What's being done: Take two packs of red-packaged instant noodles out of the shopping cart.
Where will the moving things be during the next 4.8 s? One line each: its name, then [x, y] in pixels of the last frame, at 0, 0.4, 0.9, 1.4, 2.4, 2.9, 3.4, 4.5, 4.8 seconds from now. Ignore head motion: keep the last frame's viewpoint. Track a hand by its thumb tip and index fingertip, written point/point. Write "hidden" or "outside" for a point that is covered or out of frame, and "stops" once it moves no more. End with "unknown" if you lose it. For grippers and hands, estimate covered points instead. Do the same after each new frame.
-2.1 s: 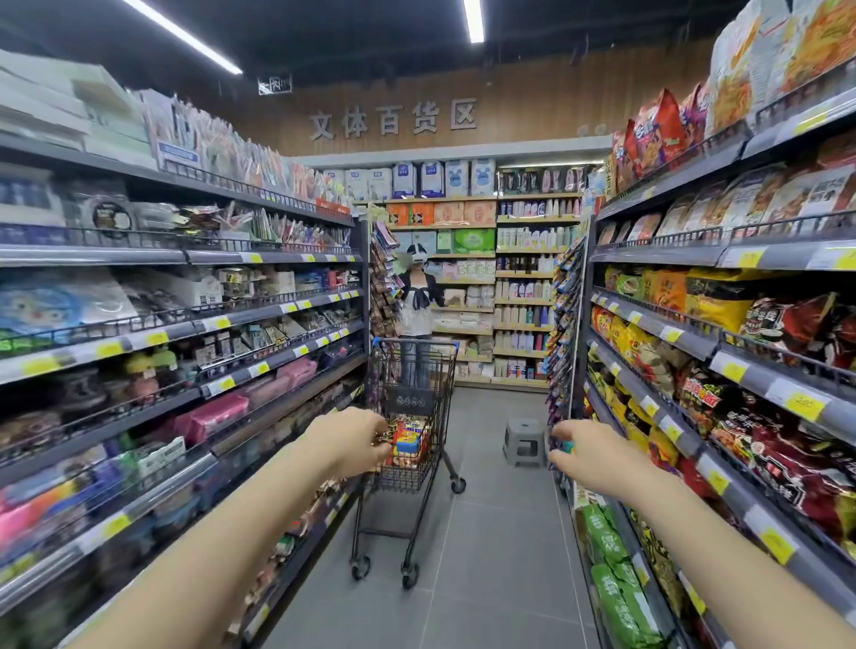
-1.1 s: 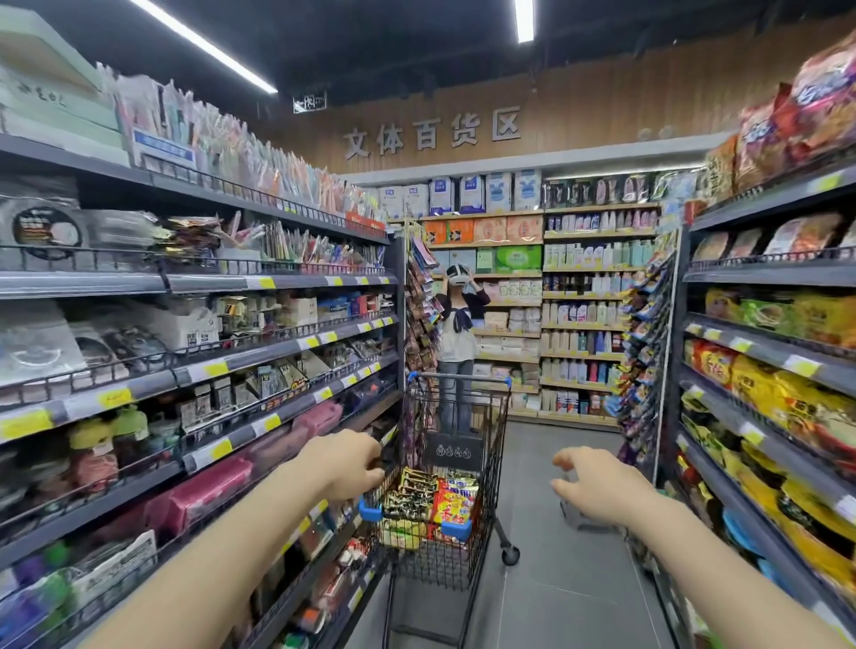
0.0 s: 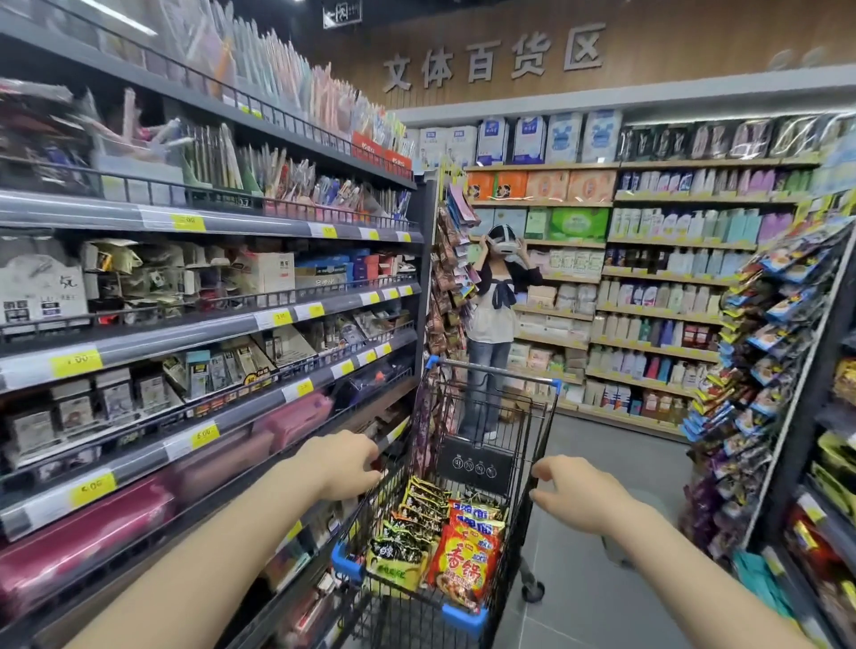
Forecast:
red and yellow instant noodle pack: [463, 563] [463, 563] [463, 563] [463, 563] [461, 567] [455, 566] [467, 508] [499, 481] [501, 481]
red and yellow instant noodle pack: hidden [465, 531] [465, 531] [465, 531] [465, 531] [465, 531] [465, 531] [470, 565] [477, 550]
left hand: [381, 468]/[374, 456] [383, 416]/[370, 418] [395, 392]/[397, 390] [404, 447]/[409, 444] [394, 500]/[392, 508] [394, 499]/[393, 506] [403, 506]/[407, 506] [461, 558]/[448, 555] [475, 542]/[471, 540]
right hand: [531, 483]/[529, 461] [482, 439]/[485, 432] [463, 422]/[468, 419] [463, 480]/[468, 482] [478, 570]/[483, 579] [462, 568]/[474, 571] [473, 505]/[477, 508] [514, 481]/[515, 480] [513, 482]/[515, 482]

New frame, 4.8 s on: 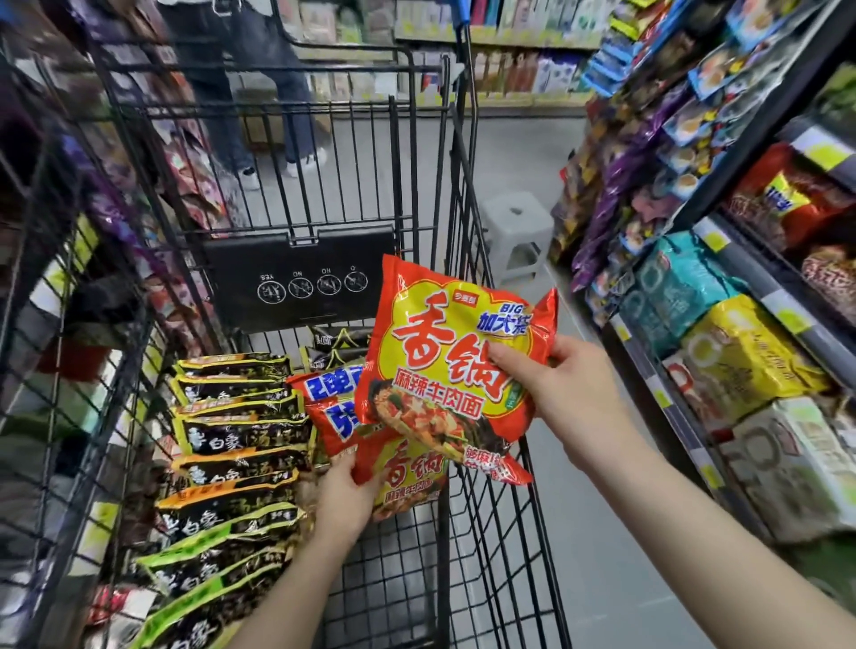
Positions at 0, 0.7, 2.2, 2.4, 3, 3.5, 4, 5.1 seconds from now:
red and yellow instant noodle pack: [455, 364] [526, 150] hidden hidden hidden hidden hidden hidden
red and yellow instant noodle pack: [405, 468] [217, 269] hidden hidden hidden hidden hidden hidden
left hand: [395, 462]/[381, 452] [150, 245]/[151, 288] unknown
right hand: [488, 345]/[493, 343] [619, 50]/[605, 84] unknown

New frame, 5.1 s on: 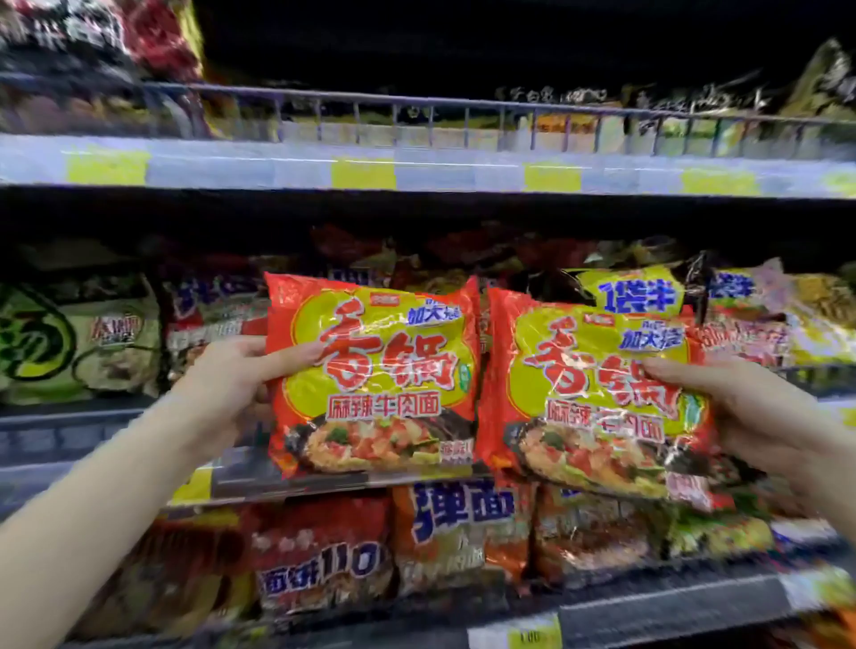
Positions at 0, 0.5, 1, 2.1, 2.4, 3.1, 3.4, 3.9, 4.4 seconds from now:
red and yellow instant noodle pack: [598, 395] [494, 306] [468, 325] [452, 331] [450, 329] hidden hidden hidden hidden
red and yellow instant noodle pack: [374, 377] [266, 338] [273, 324] [296, 339] [304, 336] [388, 324] [444, 304] [447, 329] [454, 335]
left hand: [325, 369]/[333, 363] [203, 328]/[224, 323] [216, 303]/[225, 307] [234, 330]/[248, 316] [253, 311]/[256, 318] [257, 271]/[296, 313] [295, 409]/[314, 366] [283, 427]/[313, 364] [289, 428]/[318, 381]
right hand: [671, 399]/[620, 388] [511, 278]/[525, 283] [479, 295]/[510, 285] [501, 336]/[511, 302] [472, 286]/[489, 269] [425, 316]/[436, 319] [467, 295]/[485, 296] [475, 318]/[494, 320] [513, 326]/[517, 333]

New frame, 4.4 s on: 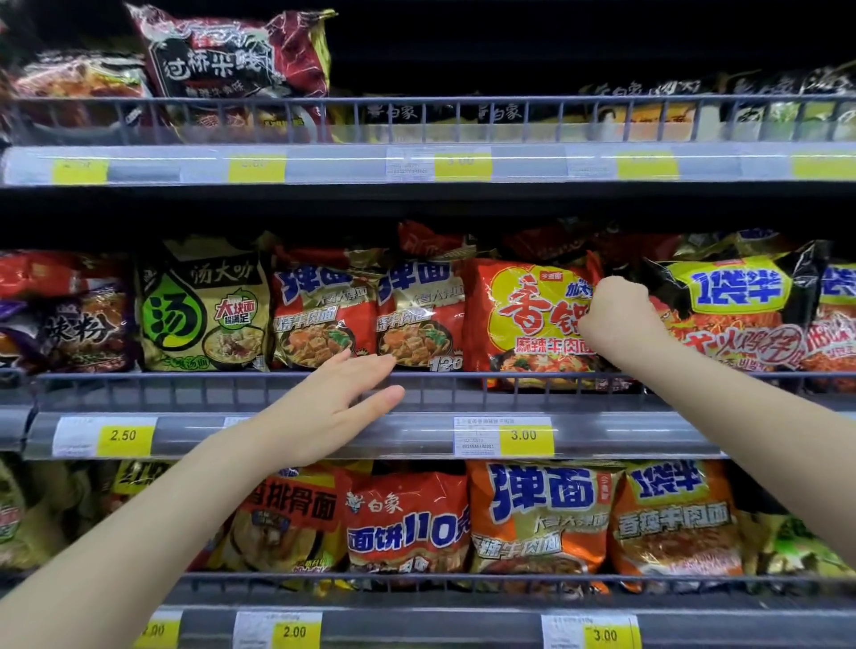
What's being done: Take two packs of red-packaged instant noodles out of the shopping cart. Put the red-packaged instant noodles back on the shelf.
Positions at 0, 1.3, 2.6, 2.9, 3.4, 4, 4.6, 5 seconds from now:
red and yellow instant noodle pack: [535, 324] [494, 287] hidden hidden hidden hidden hidden hidden
left hand: [402, 385]/[410, 358] [194, 302]/[177, 336] unknown
right hand: [595, 317]/[601, 322] [261, 307]/[256, 311] unknown

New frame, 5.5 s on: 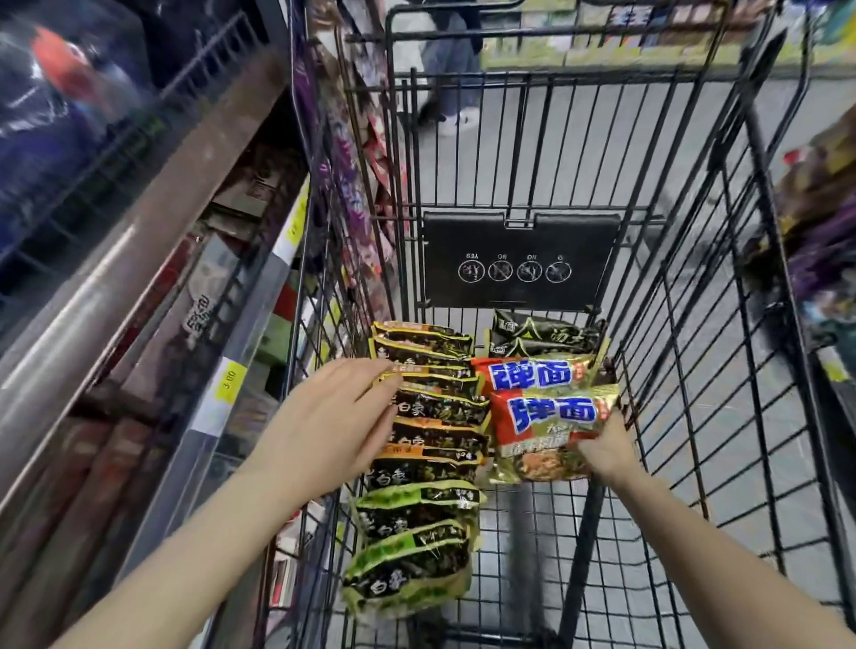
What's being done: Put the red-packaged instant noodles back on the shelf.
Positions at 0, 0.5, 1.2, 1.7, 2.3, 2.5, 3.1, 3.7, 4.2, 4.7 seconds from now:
gold and red noodle pack with blue lettering: [551, 432] [548, 451] [670, 361] [725, 336] [726, 337] [726, 338] outside hidden hidden hidden
gold and red noodle pack with blue lettering: [532, 376] [532, 376] [532, 376] [532, 405] [549, 413] [560, 412] [546, 322] outside hidden hidden
left hand: [392, 408]/[393, 384] [392, 411]/[392, 390] [510, 404]/[502, 366] [501, 395]/[485, 345] [532, 396]/[524, 381] [552, 399]/[543, 386] [510, 280]/[494, 267] outside unknown
right hand: [558, 447]/[590, 422] [564, 452]/[577, 440] [685, 343]/[700, 356] [743, 321]/[756, 328] [743, 327]/[753, 321] [749, 326]/[759, 318] outside unknown

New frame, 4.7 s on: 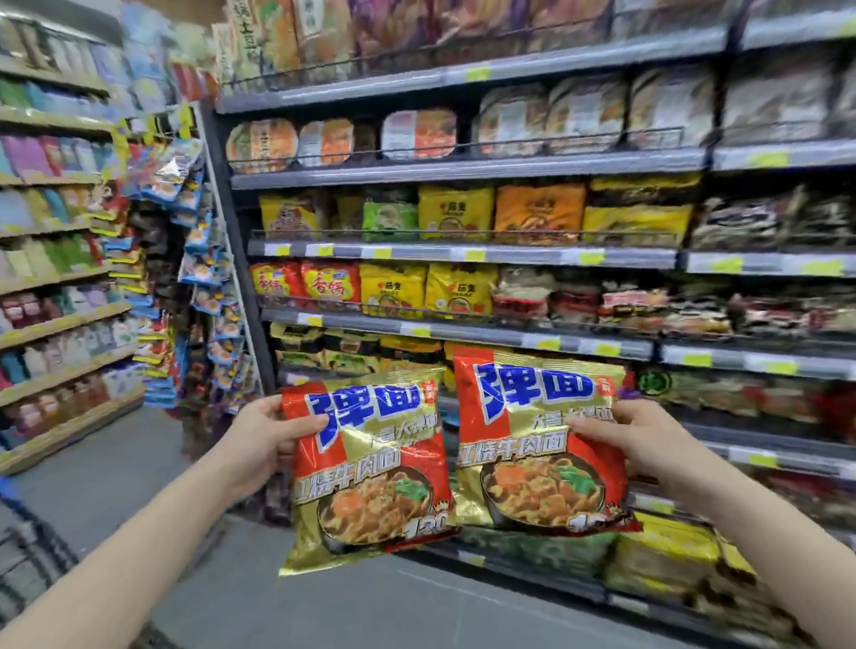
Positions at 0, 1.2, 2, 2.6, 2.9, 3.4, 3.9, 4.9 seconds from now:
gold and red noodle pack with blue lettering: [542, 440] outside outside outside outside [845, 469] [849, 409] [811, 402]
gold and red noodle pack with blue lettering: [368, 468] outside [843, 386] [783, 404] [757, 432] [732, 439] [725, 427] [731, 431]
left hand: [329, 422]/[324, 406] outside [850, 345]/[815, 335] [788, 370]/[760, 364] [763, 413]/[736, 398] [728, 422]/[726, 417] [725, 414]/[717, 403] [746, 425]/[719, 403]
right hand: [567, 420]/[581, 436] outside outside outside outside outside outside [830, 402]/[842, 400]

